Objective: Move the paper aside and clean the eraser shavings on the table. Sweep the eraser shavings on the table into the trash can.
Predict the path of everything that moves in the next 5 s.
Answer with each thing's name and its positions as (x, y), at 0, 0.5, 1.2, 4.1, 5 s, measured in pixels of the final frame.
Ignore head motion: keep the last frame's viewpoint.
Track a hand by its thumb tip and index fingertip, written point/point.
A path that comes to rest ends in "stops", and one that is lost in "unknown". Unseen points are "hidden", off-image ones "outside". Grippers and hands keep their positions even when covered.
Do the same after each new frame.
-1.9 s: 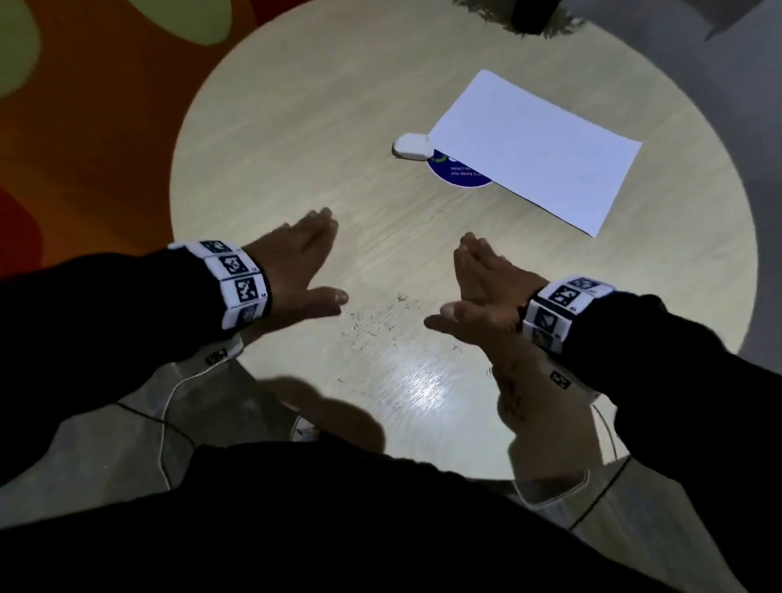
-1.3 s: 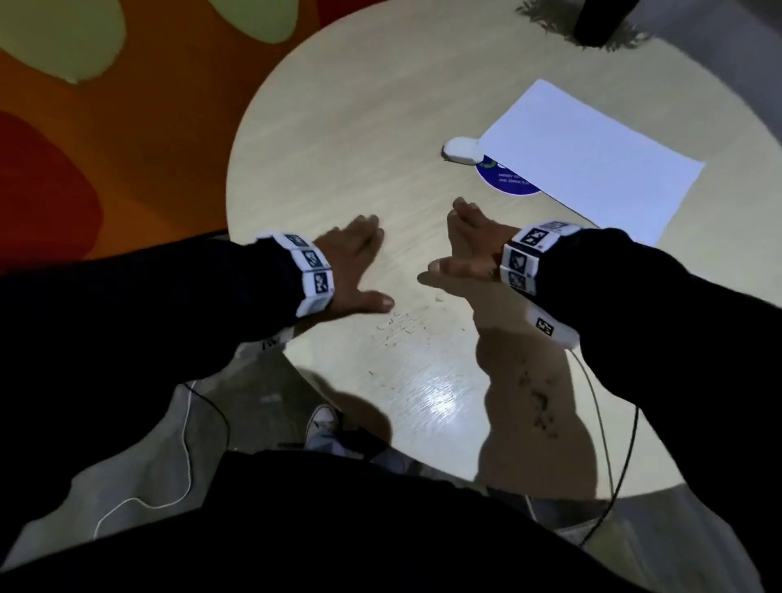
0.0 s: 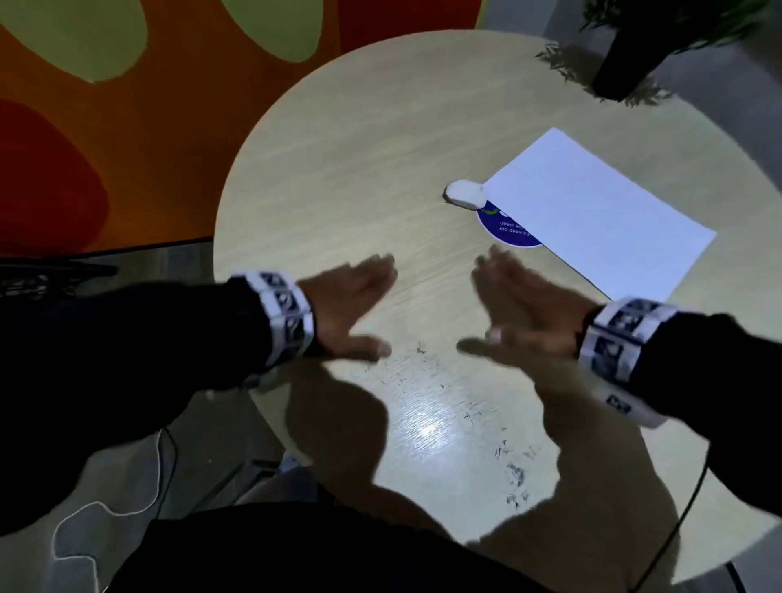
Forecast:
dark eraser shavings: (470, 422) (470, 422) (470, 422) (501, 408) (493, 470)
left hand: (391, 350)/(392, 269) (443, 310)/(442, 238) (473, 385)/(488, 309) outside/(583, 545) (493, 576)/(568, 504)
right hand: (488, 343)/(481, 264) (566, 383)/(579, 309) (590, 474)/(625, 397) outside outside

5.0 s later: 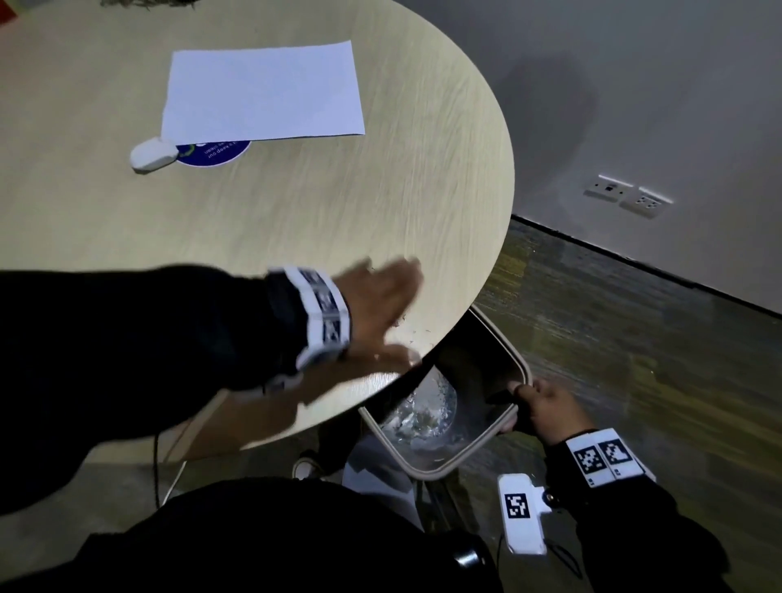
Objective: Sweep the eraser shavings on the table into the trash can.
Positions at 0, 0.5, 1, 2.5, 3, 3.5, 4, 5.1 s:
small rectangular trash can: (448, 397) (442, 402) (439, 407) (416, 422) (424, 417) (407, 424) (404, 431) (386, 445)
dark eraser shavings: (398, 320) (326, 287) (325, 286) (288, 292) (292, 293) (312, 300) (329, 306) (273, 300)
left hand: (414, 353)/(417, 272) (412, 374)/(408, 290) (421, 416)/(431, 323) (387, 426)/(388, 327) (411, 417)/(411, 317) (357, 368)/(344, 279) (329, 320)/(300, 245) (368, 375)/(355, 288)
right hand: (511, 387)/(500, 398) (502, 386)/(493, 394) (495, 388)/(485, 396) (478, 400)/(470, 413) (484, 396)/(474, 410) (470, 402)/(462, 414) (470, 409)/(465, 426) (456, 422)/(449, 439)

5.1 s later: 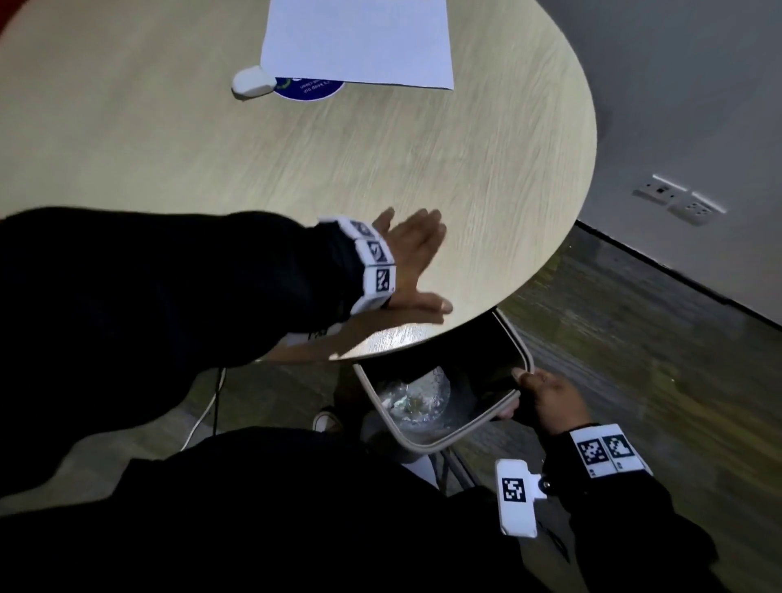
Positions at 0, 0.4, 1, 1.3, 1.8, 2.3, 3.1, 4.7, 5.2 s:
small rectangular trash can: (445, 384) (453, 381) (440, 386) (438, 384) (436, 382) (429, 384) (426, 385) (423, 387) (411, 389)
dark eraser shavings: (363, 230) (344, 223) hidden hidden hidden (359, 254) (318, 246) (367, 276) (354, 288)
left hand: (446, 310)/(438, 229) (421, 309)/(414, 227) (420, 303)/(419, 225) (422, 281)/(417, 203) (383, 279)/(377, 202) (379, 271)/(362, 200) (375, 347)/(363, 257) (370, 365)/(358, 273) (334, 358)/(297, 274)
right hand: (516, 371)/(510, 384) (523, 373)/(513, 384) (511, 375)/(498, 387) (508, 372)/(499, 386) (507, 369)/(500, 381) (499, 364)/(490, 375) (492, 365)/(484, 380) (488, 367)/(478, 379) (475, 364)/(470, 371)

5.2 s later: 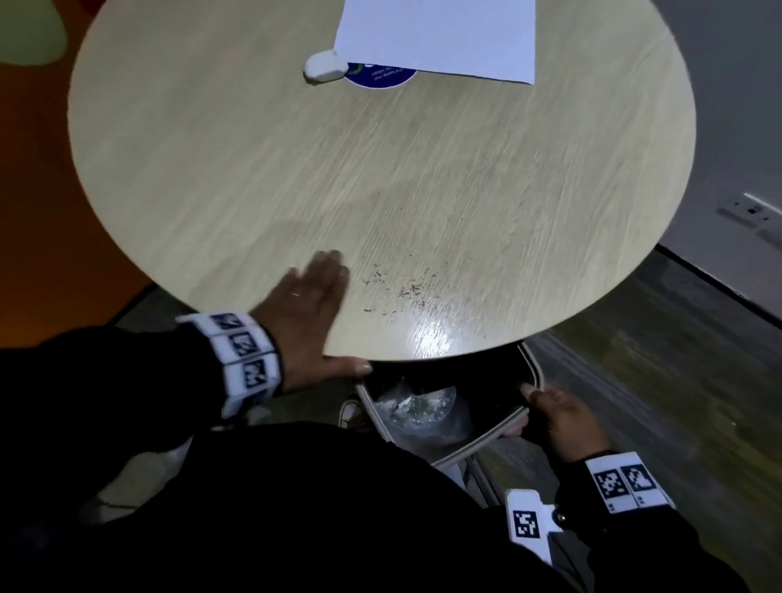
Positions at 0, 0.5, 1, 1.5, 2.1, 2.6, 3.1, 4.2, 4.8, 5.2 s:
small rectangular trash can: (450, 400) (438, 399) (440, 399) (450, 400) (457, 399) (461, 399) (480, 395) (478, 394) (475, 398) (474, 401)
dark eraser shavings: (407, 291) (414, 294) (422, 296) (432, 277) hidden hidden hidden hidden hidden hidden
left hand: (380, 363)/(349, 269) (371, 336)/(338, 247) (418, 338)/(393, 242) (424, 343)/(416, 239) (444, 322)/(437, 227) (466, 313)/(464, 226) (484, 333)/(489, 240) (432, 302)/(426, 216) (433, 344)/(429, 248) (442, 433)/(466, 338)
right hand: (521, 384)/(516, 391) (514, 379)/(511, 389) (518, 382)/(511, 397) (530, 385)/(519, 396) (538, 388)/(527, 400) (542, 387)/(530, 399) (558, 386)/(548, 399) (555, 381)/(549, 395) (550, 391)/(539, 404) (543, 393)/(532, 407)

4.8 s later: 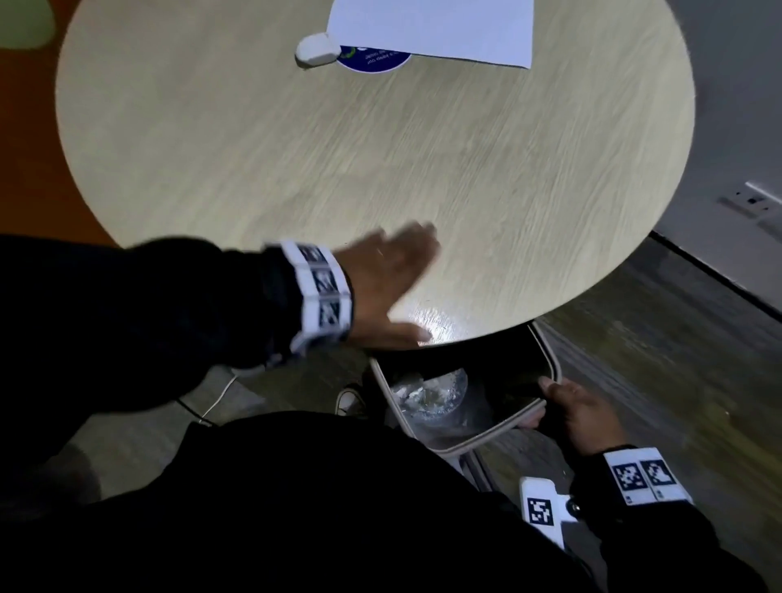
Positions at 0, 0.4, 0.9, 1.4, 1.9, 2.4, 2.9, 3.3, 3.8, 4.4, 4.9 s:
small rectangular trash can: (466, 385) (464, 388) (450, 388) (441, 391) (453, 392) (453, 395) (438, 394) (470, 393) (479, 378) (492, 373) (497, 370)
left hand: (422, 331)/(420, 236) (430, 419)/(456, 325) (385, 365)/(386, 266) (317, 326)/(300, 238) (400, 379)/(396, 283) (394, 418)/(399, 323) (312, 366)/(297, 283) (467, 409)/(491, 332) (442, 337)/(449, 253) (418, 213)/(386, 142) (440, 219)/(418, 142)
right hand: (540, 379)/(528, 391) (533, 381)/(521, 394) (523, 383)/(509, 397) (519, 382)/(510, 399) (520, 384)/(511, 393) (515, 387)/(497, 406) (516, 389)/(506, 401) (531, 393)/(511, 406) (552, 372)/(537, 381) (562, 365)/(544, 374) (564, 361)/(551, 369)

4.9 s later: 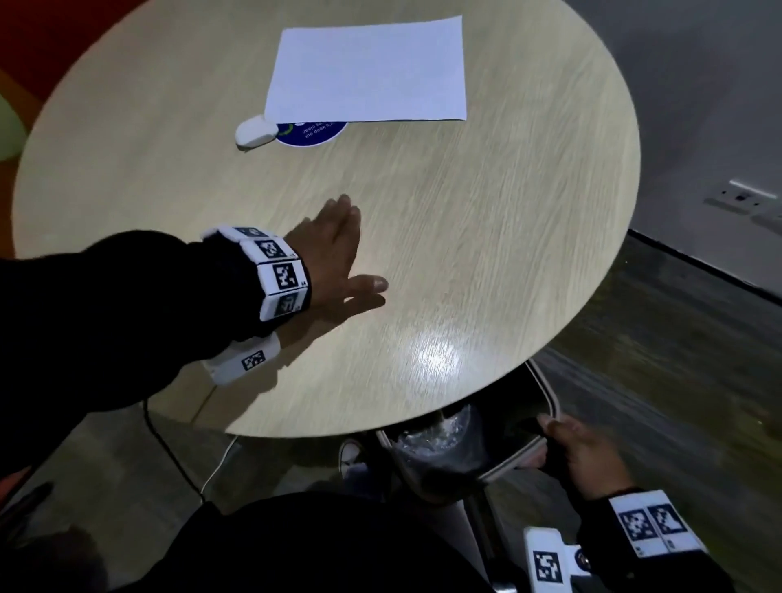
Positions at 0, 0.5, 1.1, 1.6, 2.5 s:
small rectangular trash can: (470, 433) (470, 436) (465, 437) (464, 446) (462, 447)
left hand: (383, 287)/(356, 211) (460, 303)/(443, 221) (391, 339)/(371, 247) (448, 460)/(462, 349) (399, 390)/(389, 292)
right hand: (540, 416)/(526, 428) (543, 425)/(525, 431) (542, 435)/(524, 439) (534, 442)/(518, 449) (540, 451)/(524, 450)

